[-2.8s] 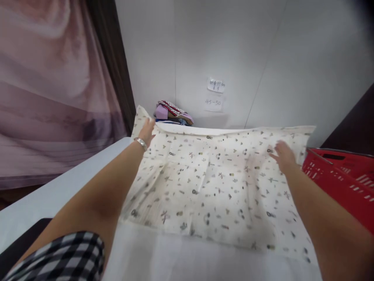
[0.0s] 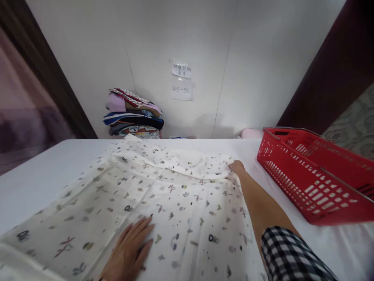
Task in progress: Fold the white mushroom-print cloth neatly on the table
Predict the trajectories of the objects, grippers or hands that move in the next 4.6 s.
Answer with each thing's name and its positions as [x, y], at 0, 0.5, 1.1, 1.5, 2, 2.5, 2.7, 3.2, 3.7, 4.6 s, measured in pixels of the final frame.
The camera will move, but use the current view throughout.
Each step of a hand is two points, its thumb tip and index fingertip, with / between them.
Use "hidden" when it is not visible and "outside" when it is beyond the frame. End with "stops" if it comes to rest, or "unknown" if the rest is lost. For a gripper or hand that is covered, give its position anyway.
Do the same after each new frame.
white mushroom-print cloth: hidden [145, 220] [148, 239] [149, 234] [153, 230] [154, 232] [156, 230] [156, 230] [155, 232] [151, 240]
left hand: [149, 243]/[155, 226] [146, 237]/[155, 221] [119, 269]/[143, 250] [132, 266]/[143, 263] [139, 270]/[141, 275] [146, 280]/outside [147, 280]/outside outside/[152, 270] outside/[154, 263] [177, 194]/[182, 179]

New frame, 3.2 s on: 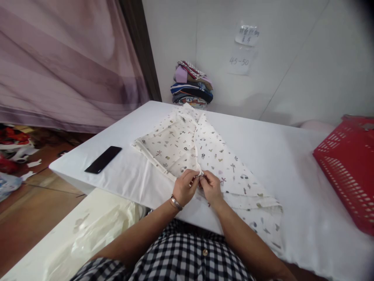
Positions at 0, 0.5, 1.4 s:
left hand: [198, 179]/[201, 174] [197, 180]/[202, 173] [219, 147]/[225, 138]
right hand: [201, 177]/[197, 178] [200, 177]/[198, 177] [274, 174]/[267, 170]

